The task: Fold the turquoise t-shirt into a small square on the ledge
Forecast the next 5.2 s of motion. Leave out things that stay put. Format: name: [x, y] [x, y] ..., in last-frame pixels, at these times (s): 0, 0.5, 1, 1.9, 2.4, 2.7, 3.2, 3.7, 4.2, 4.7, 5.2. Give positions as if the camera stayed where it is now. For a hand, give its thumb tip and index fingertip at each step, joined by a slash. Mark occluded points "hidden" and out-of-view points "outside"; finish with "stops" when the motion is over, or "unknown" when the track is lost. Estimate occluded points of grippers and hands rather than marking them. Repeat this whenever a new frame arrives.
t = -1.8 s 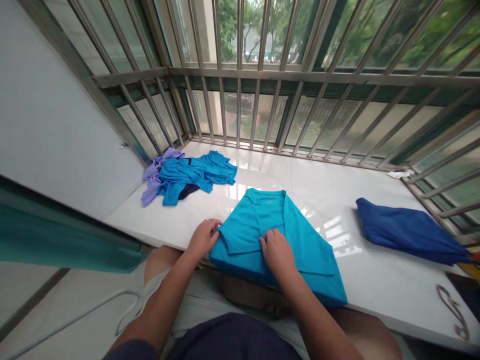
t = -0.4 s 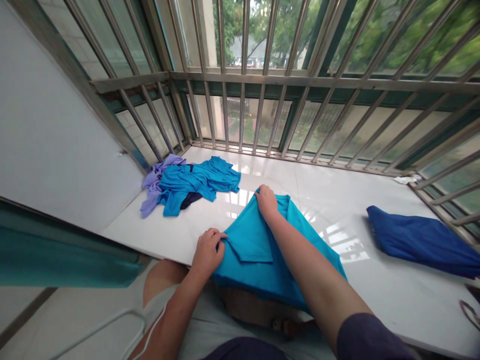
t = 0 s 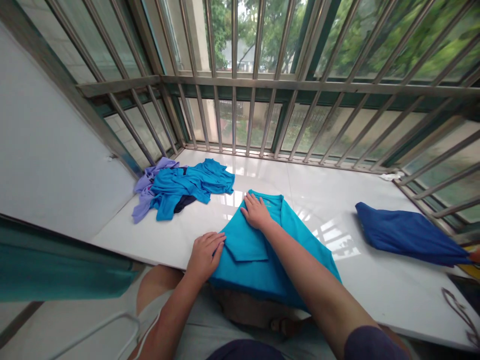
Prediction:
left hand: [221, 244]/[227, 238] [217, 237]/[218, 235] [255, 205]/[252, 194] [256, 198]/[252, 186] [254, 201]/[254, 191] [233, 243]/[236, 235] [232, 239]/[233, 241] [245, 243]/[250, 231] [243, 193]/[243, 198] [253, 184]/[251, 184] [239, 238]/[242, 238]
right hand: [242, 206]/[244, 197] [267, 200]/[266, 191] [275, 213]/[277, 200] unknown

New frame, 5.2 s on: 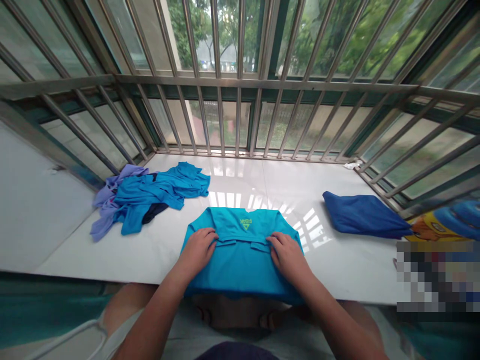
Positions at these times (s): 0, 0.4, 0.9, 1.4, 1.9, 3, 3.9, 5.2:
turquoise t-shirt with white print: [242, 251] [243, 252] [243, 251] [244, 252] [245, 246] [247, 255] [245, 255] [247, 260]
left hand: [214, 241]/[218, 240] [220, 213]/[217, 205] [218, 211]/[218, 204] [216, 212]/[217, 206] [214, 191]/[216, 189] [205, 242]/[203, 235] [215, 226]/[215, 214] [197, 250]/[209, 242]
right hand: [273, 247]/[266, 241] [269, 218]/[273, 214] [268, 217]/[270, 209] [270, 215]/[270, 210] [280, 195]/[278, 193] [293, 237]/[299, 233] [271, 229]/[279, 217] [289, 268]/[284, 257]

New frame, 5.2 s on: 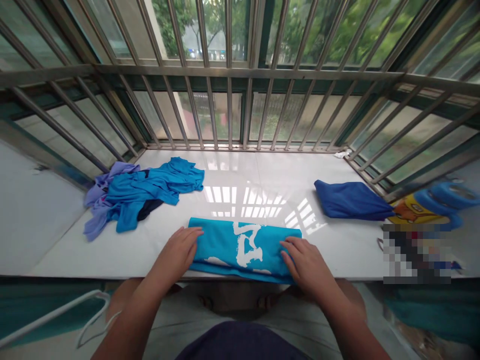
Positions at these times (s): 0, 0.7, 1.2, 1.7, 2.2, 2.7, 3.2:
turquoise t-shirt with white print: [244, 248] [244, 240] [249, 235] [263, 240] [241, 242] stops
left hand: [195, 242]/[206, 234] [221, 223]/[219, 209] [211, 227]/[206, 210] [198, 234]/[198, 224] [196, 235]/[202, 230] [207, 257]/[208, 261] [201, 253]/[210, 247]
right hand: [283, 253]/[278, 243] [271, 225]/[275, 211] [288, 235]/[305, 229] [296, 223]/[305, 219] [220, 269]/[213, 250] [221, 252]/[214, 244] [224, 245]/[223, 238]

